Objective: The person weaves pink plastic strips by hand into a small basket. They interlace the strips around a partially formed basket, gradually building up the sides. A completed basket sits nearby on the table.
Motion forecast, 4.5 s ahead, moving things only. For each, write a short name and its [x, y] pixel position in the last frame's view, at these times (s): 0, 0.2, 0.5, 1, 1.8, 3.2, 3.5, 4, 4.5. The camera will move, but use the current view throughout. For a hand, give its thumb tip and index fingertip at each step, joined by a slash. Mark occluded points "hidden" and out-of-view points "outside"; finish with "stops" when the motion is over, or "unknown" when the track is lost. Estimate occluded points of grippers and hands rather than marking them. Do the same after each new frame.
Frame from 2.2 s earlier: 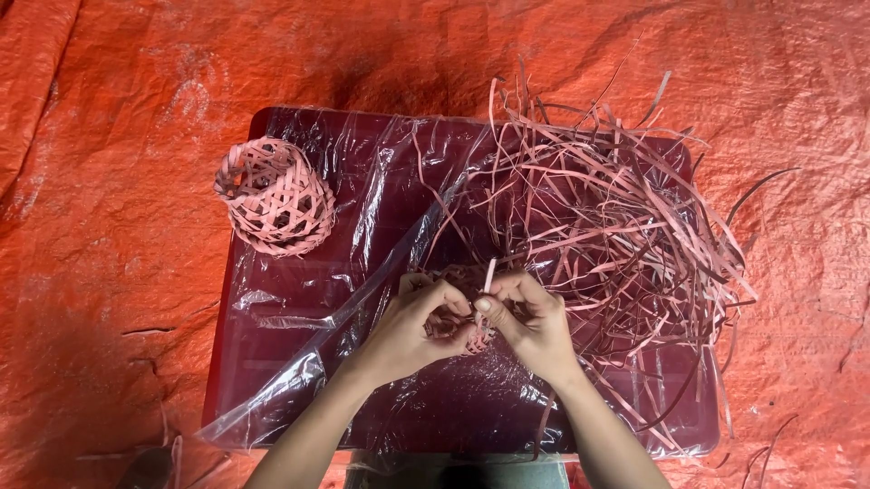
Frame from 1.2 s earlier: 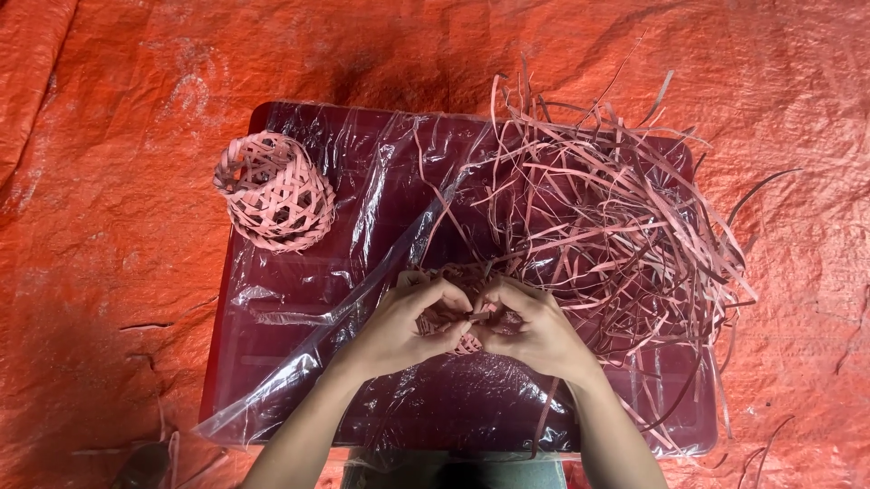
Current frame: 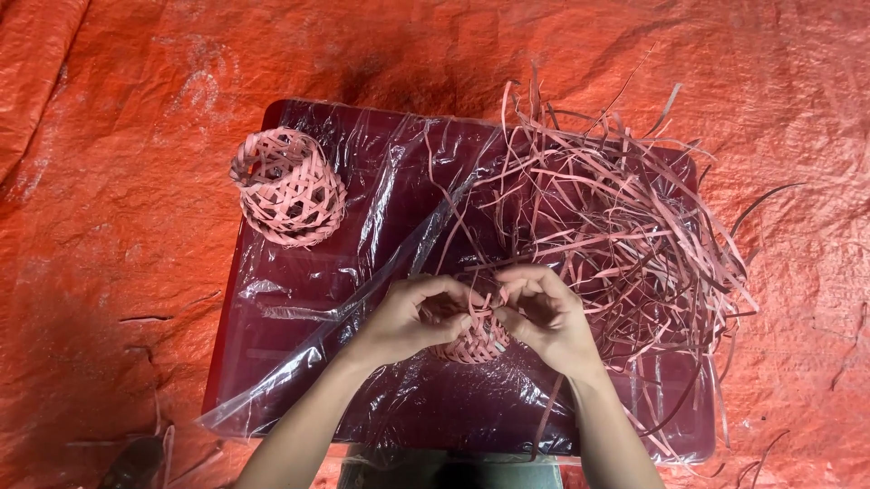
left hand: [470, 326]/[475, 313] [466, 323]/[475, 303] [466, 315]/[478, 286] [470, 326]/[481, 302] [477, 332]/[486, 302] [469, 337]/[485, 340] [465, 327]/[476, 330] [469, 325]/[483, 325] [468, 314]/[481, 299]
right hand: [500, 318]/[503, 277] [497, 311]/[499, 285] [500, 304]/[502, 289] [495, 293]/[489, 281] [506, 311]/[501, 330] [508, 324]/[480, 330] [505, 322]/[487, 311] [493, 322]/[475, 313] [502, 318]/[489, 301]

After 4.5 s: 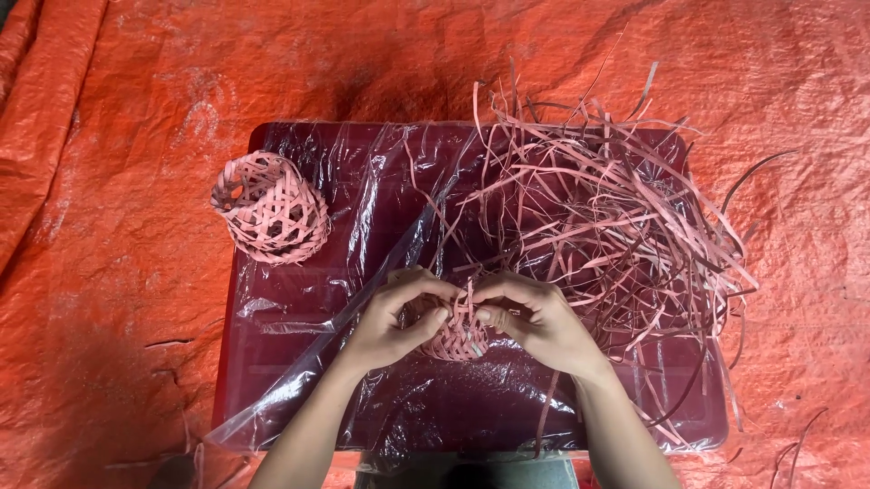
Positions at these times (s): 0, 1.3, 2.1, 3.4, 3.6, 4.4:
partially woven pink basket: [454, 321] [466, 313] [471, 305] [473, 289] [469, 292] [458, 287]
left hand: [448, 314]/[460, 298] [454, 332]/[461, 291] [454, 337]/[457, 283] [452, 320]/[465, 305] [455, 325]/[470, 316] [453, 322]/[456, 310]
right hand: [480, 316]/[466, 300] [491, 292]/[484, 274] [501, 294]/[494, 278] [489, 302]/[482, 289] [486, 291]/[480, 278] [486, 307]/[471, 310]

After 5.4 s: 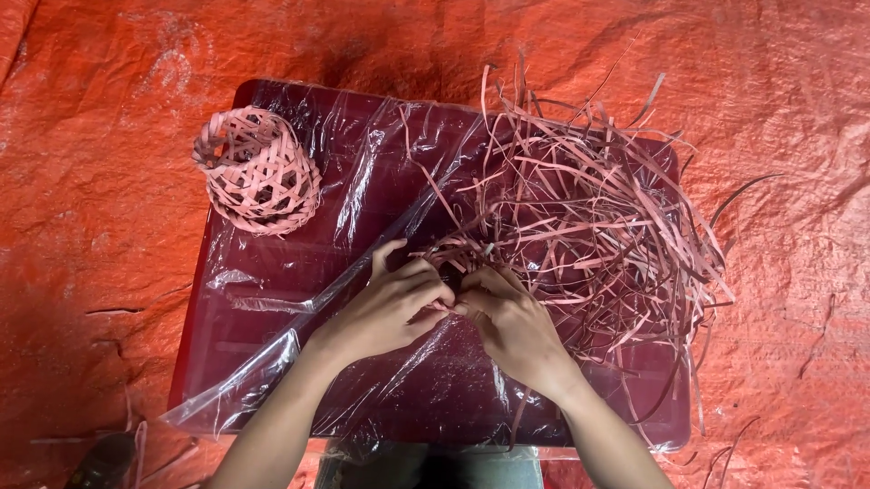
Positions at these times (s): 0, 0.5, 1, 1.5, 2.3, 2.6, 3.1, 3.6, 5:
partially woven pink basket: [451, 278] [449, 276] [447, 273] [444, 267] [445, 267] [442, 267] [442, 266] [447, 266] [471, 314]
left hand: [442, 316]/[445, 309] [439, 311]/[442, 303] [441, 310]/[443, 302] [441, 304]/[443, 298] [441, 304]/[438, 300] [439, 302]/[436, 300] [437, 300]/[437, 301] [440, 306]/[439, 301] [454, 333]/[463, 300]
right hand: [461, 307]/[462, 322] [467, 304]/[453, 295] [470, 300]/[459, 307] [469, 289]/[461, 293] [468, 296]/[457, 296] [474, 303]/[448, 293] [486, 297]/[454, 294] [501, 306]/[470, 305] [498, 300]/[503, 284]

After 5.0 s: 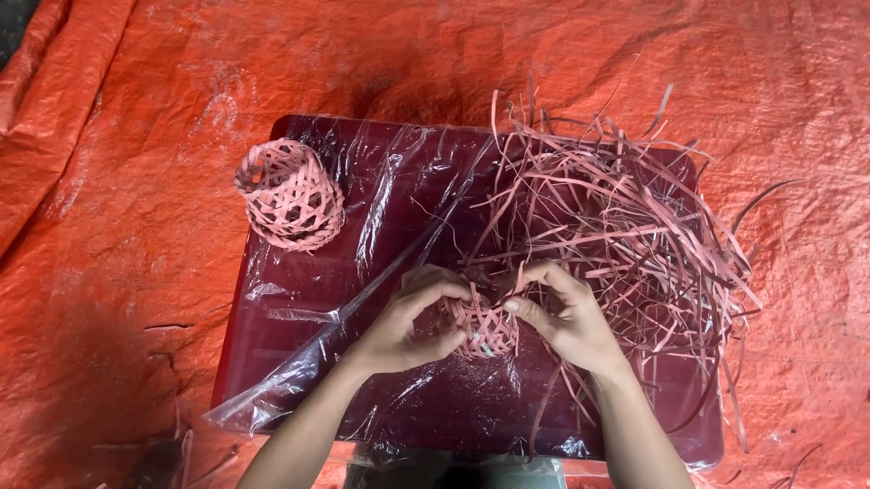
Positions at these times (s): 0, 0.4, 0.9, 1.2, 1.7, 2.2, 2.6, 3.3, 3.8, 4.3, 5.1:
partially woven pink basket: [481, 318] [473, 306] [469, 309] [466, 302] [468, 289] [465, 291] [467, 291] [467, 290] [462, 287] stops
left hand: [464, 336]/[473, 305] [468, 321]/[473, 288] [469, 328]/[481, 305] [471, 326]/[476, 302] [473, 320]/[483, 301] [467, 327]/[477, 292] [462, 326]/[474, 301] [463, 325]/[472, 306] [458, 319]/[475, 293] stops
right hand: [508, 305]/[512, 290] [502, 313]/[511, 303] [491, 310]/[504, 282] [489, 296]/[486, 281] [491, 302]/[480, 297] [501, 309]/[476, 310] [500, 313]/[471, 316] [502, 316]/[470, 323] [487, 310]/[476, 314] [488, 310]/[474, 312] [485, 304]/[473, 308]

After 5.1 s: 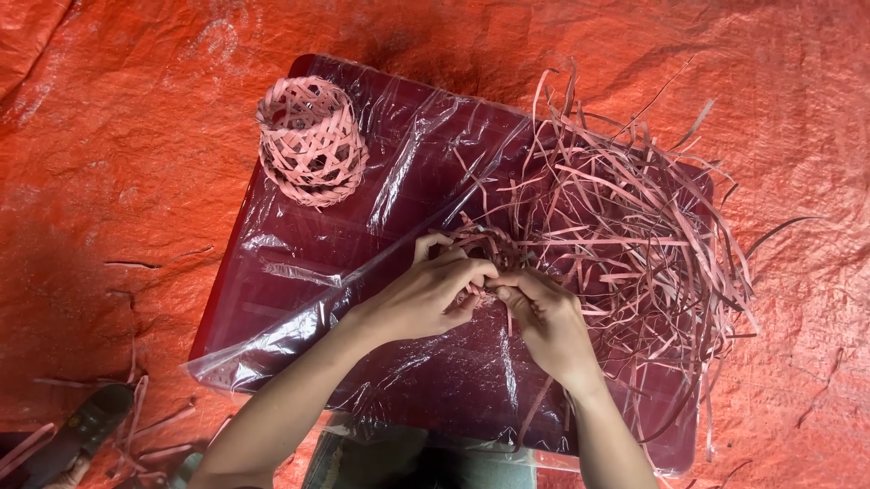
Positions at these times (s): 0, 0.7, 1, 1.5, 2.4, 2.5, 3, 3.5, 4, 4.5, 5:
partially woven pink basket: [481, 268] [477, 268] [476, 268] [476, 265] [479, 296] [483, 294] [484, 295] [479, 306] stops
left hand: [470, 300]/[491, 274] [471, 301]/[492, 269] [467, 301]/[492, 268] [466, 294]/[484, 254] [478, 294]/[487, 257] [479, 293]/[489, 263] [480, 304]/[491, 278] [481, 318]/[488, 276] [481, 322]/[497, 278] [490, 322]/[494, 288] [485, 321]/[493, 284]
right hand: [505, 291]/[491, 294] [500, 295]/[485, 293] [500, 295]/[484, 293] [501, 289]/[477, 278] [506, 296]/[517, 277] [507, 292]/[515, 268] [502, 302]/[501, 296] [503, 303]/[506, 286] [502, 306]/[505, 280] [504, 315]/[500, 295] [508, 307]/[499, 299]

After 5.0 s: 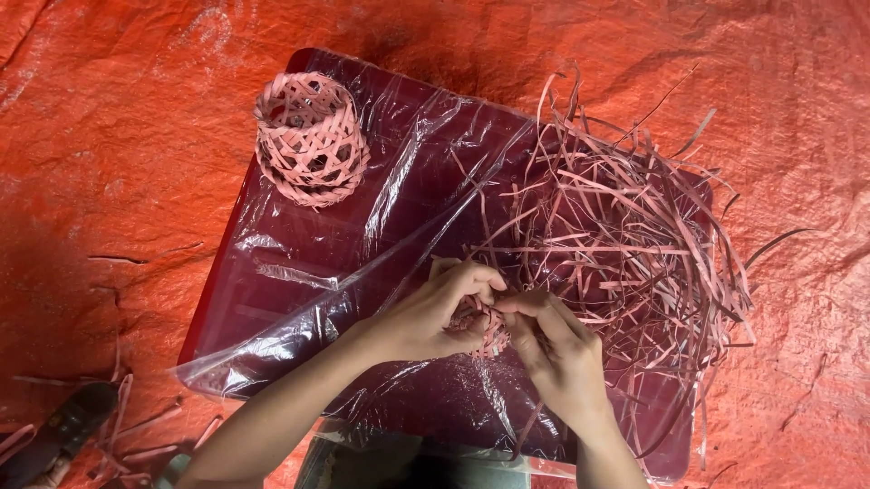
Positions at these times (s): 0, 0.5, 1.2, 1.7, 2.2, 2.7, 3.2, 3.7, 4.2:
right hand: [513, 317]/[505, 308] [516, 321]/[507, 308] [503, 331]/[497, 311] [508, 326]/[500, 308] [516, 326]/[495, 325] [522, 321]/[502, 315] [529, 323]/[495, 315] [518, 316]/[493, 318] [505, 304]/[486, 313]

